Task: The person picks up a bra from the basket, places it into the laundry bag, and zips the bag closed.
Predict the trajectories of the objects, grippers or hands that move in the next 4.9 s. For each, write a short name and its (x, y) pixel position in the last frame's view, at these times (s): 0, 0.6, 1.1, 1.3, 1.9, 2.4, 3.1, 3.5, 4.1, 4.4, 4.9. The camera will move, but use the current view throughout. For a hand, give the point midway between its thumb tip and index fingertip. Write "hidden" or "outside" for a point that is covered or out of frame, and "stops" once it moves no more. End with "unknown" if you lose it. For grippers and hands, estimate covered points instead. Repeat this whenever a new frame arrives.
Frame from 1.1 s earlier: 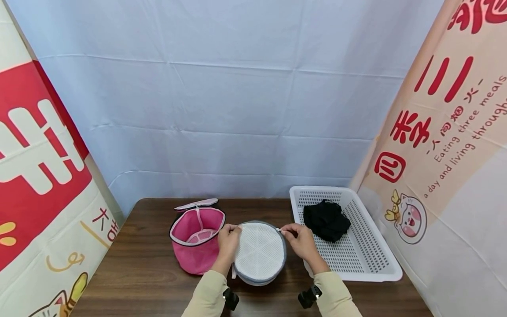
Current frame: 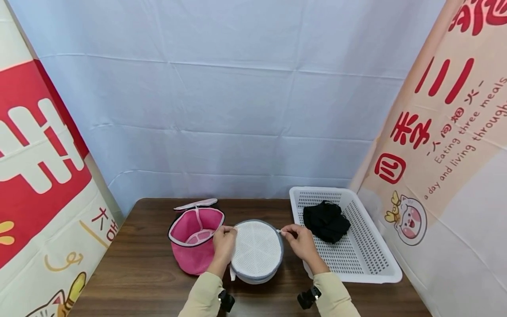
left hand: (241, 229) (243, 232) (244, 232) (246, 230) (264, 223) (264, 225) (263, 226) (262, 227) (253, 225) (250, 225) (245, 227)

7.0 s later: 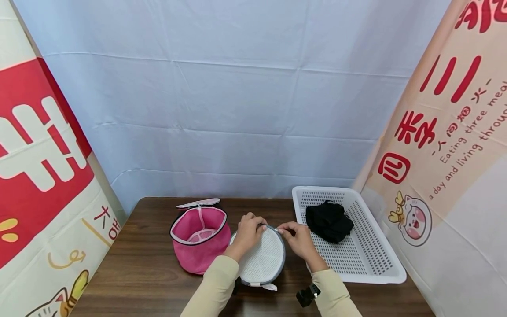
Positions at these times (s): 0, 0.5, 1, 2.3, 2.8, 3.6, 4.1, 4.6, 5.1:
left hand: (272, 225) (271, 224) (256, 222) (259, 221) (270, 224) (267, 225) (260, 223) (261, 223) (257, 222)

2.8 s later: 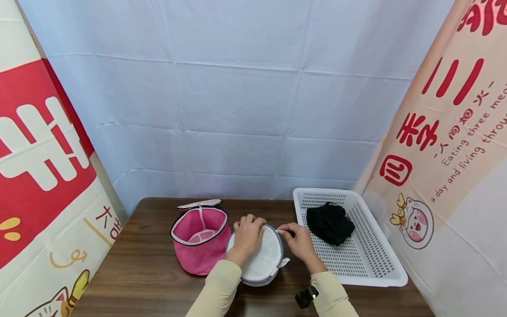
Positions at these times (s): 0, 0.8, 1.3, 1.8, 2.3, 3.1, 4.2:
left hand: (271, 225) (268, 227) (261, 224) (262, 224) (258, 223) (260, 222) (267, 224)

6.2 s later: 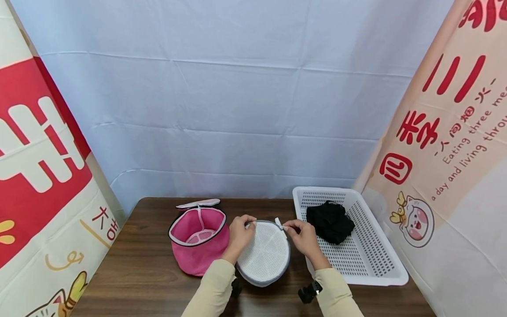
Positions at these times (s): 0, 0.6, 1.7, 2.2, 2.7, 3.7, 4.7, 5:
left hand: (260, 221) (258, 220) (257, 228) (255, 233) (243, 232) (213, 227) (192, 226) (186, 227)
right hand: (290, 226) (292, 223) (289, 231) (288, 235) (300, 230) (319, 215) (334, 212) (340, 213)

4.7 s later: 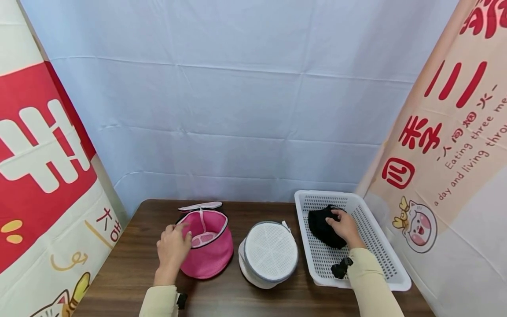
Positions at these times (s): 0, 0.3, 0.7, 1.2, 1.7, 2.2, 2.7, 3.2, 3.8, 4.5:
black bra: (329, 226) (329, 226) (329, 226) (329, 226) (330, 226) (328, 225) (327, 226) (327, 225) (336, 223) (334, 213)
left hand: (195, 228) (188, 229) (181, 231) (183, 235) (183, 240) stops
right hand: (336, 216) (342, 217) (347, 221) (354, 228) (349, 231) (347, 237) (349, 237) (352, 237) (359, 233) (358, 223)

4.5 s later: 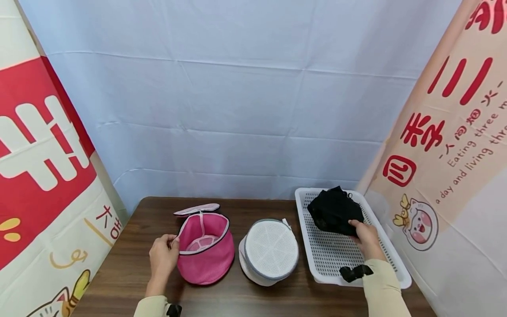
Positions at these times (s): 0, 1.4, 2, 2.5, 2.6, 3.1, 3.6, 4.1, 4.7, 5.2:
black bra: (335, 211) (313, 204) (299, 201) (288, 197) (286, 197) (275, 195) (261, 196) (247, 198) (233, 204) (223, 205)
right hand: (358, 221) (335, 212) (321, 209) (311, 205) (309, 205) (297, 204) (283, 203) (269, 205) (254, 210) (244, 209)

